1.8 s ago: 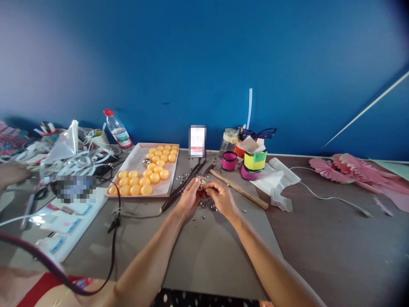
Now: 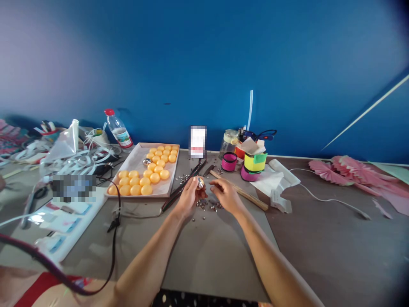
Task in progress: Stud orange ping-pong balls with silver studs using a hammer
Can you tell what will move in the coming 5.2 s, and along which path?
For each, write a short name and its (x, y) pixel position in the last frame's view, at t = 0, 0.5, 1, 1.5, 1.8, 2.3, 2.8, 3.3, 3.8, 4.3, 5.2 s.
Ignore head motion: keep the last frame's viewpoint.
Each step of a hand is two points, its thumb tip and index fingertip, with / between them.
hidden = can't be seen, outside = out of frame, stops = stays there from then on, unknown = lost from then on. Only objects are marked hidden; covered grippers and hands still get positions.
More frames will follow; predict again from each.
left hand: (198, 179)/(203, 180) (192, 175)/(199, 178) (192, 175)/(198, 178) (198, 179)/(205, 180) (198, 178)/(205, 181) (195, 177)/(201, 180) (197, 178)/(202, 179) (200, 179)/(207, 182) (204, 183)/(207, 184) (206, 184)/(208, 185) (207, 185)/(203, 179)
right hand: (210, 188)/(208, 185) (203, 203)/(201, 197) (210, 192)/(207, 194) (210, 186)/(210, 187) (213, 183)/(213, 185) (211, 194)/(205, 192) (213, 186)/(212, 187) (209, 187)/(209, 187) (207, 189)/(207, 191) (206, 188)/(211, 190) (206, 198)/(203, 199)

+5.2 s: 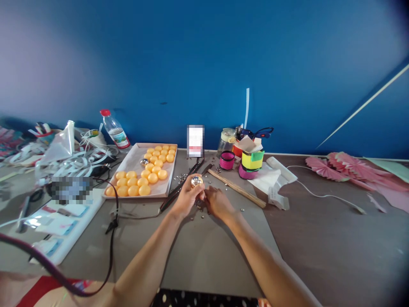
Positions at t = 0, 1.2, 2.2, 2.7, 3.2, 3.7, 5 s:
left hand: (205, 184)/(201, 178) (197, 178)/(205, 179) (200, 180)/(205, 186) (193, 175)/(201, 180) stops
right hand: (205, 197)/(202, 198) (206, 187)/(207, 188) (204, 188)/(209, 190) (209, 190)/(206, 188) (208, 197)/(206, 199) (211, 198)/(207, 199) (209, 184)/(208, 185)

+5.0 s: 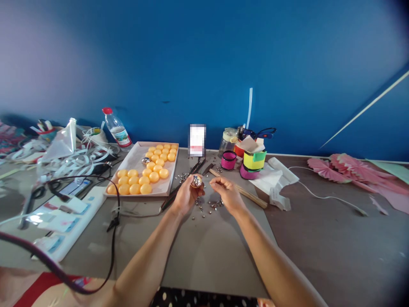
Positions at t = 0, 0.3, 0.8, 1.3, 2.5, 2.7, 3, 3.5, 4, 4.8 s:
orange ping-pong ball with silver studs: (197, 182) (202, 186) (203, 185) (203, 186) (194, 180) (192, 180) (191, 179) (188, 178) (183, 178) (179, 178)
wooden-handled hammer: (235, 187) (235, 187) (235, 187) (235, 187) (234, 182) (232, 182) (228, 176) (221, 181) (214, 184) (213, 185)
left hand: (194, 175)/(201, 178) (200, 179)/(207, 183) (201, 179)/(207, 183) (203, 181)/(206, 186) (188, 173)/(199, 177) (186, 172)/(197, 176) (184, 171)/(196, 176) (181, 170)/(193, 176) (175, 170)/(185, 180) (171, 170)/(182, 179)
right hand: (211, 184)/(210, 185) (207, 186)/(208, 188) (207, 187)/(209, 190) (206, 188)/(210, 189) (229, 182)/(228, 178) (228, 183)/(228, 176) (226, 177)/(225, 172) (223, 182)/(218, 182) (216, 185)/(212, 187) (215, 184)/(212, 187)

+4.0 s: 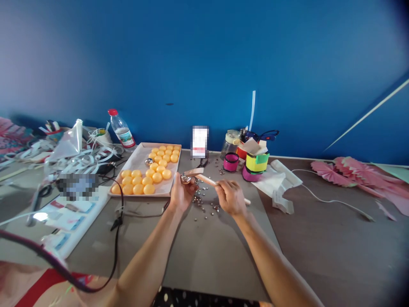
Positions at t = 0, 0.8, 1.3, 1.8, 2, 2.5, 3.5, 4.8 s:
orange ping-pong ball with silver studs: (186, 179) (182, 179) (183, 179) (188, 180) (192, 181) (197, 182) (203, 183) (203, 183)
wooden-handled hammer: (217, 186) (216, 186) (215, 187) (231, 183) (235, 185) (239, 187) stops
left hand: (179, 171)/(187, 181) (174, 171)/(185, 180) (174, 171)/(186, 180) (182, 172)/(192, 175) (184, 173)/(194, 175) (195, 179)/(199, 178) (198, 180)/(203, 180) unknown
right hand: (218, 186)/(215, 189) (217, 186)/(215, 189) (216, 188)/(212, 189) (226, 181)/(227, 180) (228, 182)/(229, 181) (231, 184)/(232, 183) (221, 188)/(216, 188) (206, 189)/(205, 191)

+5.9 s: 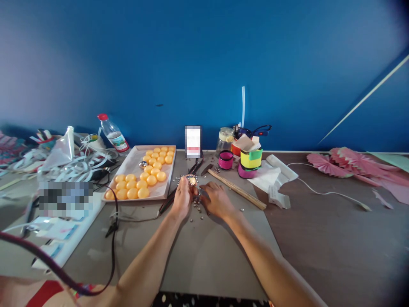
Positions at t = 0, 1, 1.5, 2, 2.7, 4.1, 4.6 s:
right hand: (202, 196)/(199, 188) (206, 191)/(206, 190) (204, 187)/(204, 186) (201, 189)/(202, 191) (202, 190)/(202, 193) (211, 192)/(208, 183) (214, 187)/(209, 188)

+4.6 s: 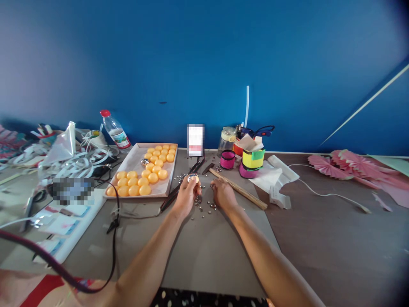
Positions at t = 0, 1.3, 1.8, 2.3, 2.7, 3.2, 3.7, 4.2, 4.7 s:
orange ping-pong ball with silver studs: (193, 179) (196, 182) (198, 182) (200, 183) (201, 184) (200, 185) (202, 186) (196, 181) (192, 180)
right hand: (216, 186)/(210, 187) (208, 184)/(211, 186) (210, 183)/(213, 183) (206, 185)/(208, 186) (205, 187)/(207, 189) (205, 189)/(206, 191) (208, 184)/(211, 186) (223, 183)/(221, 176) (228, 179)/(226, 175)

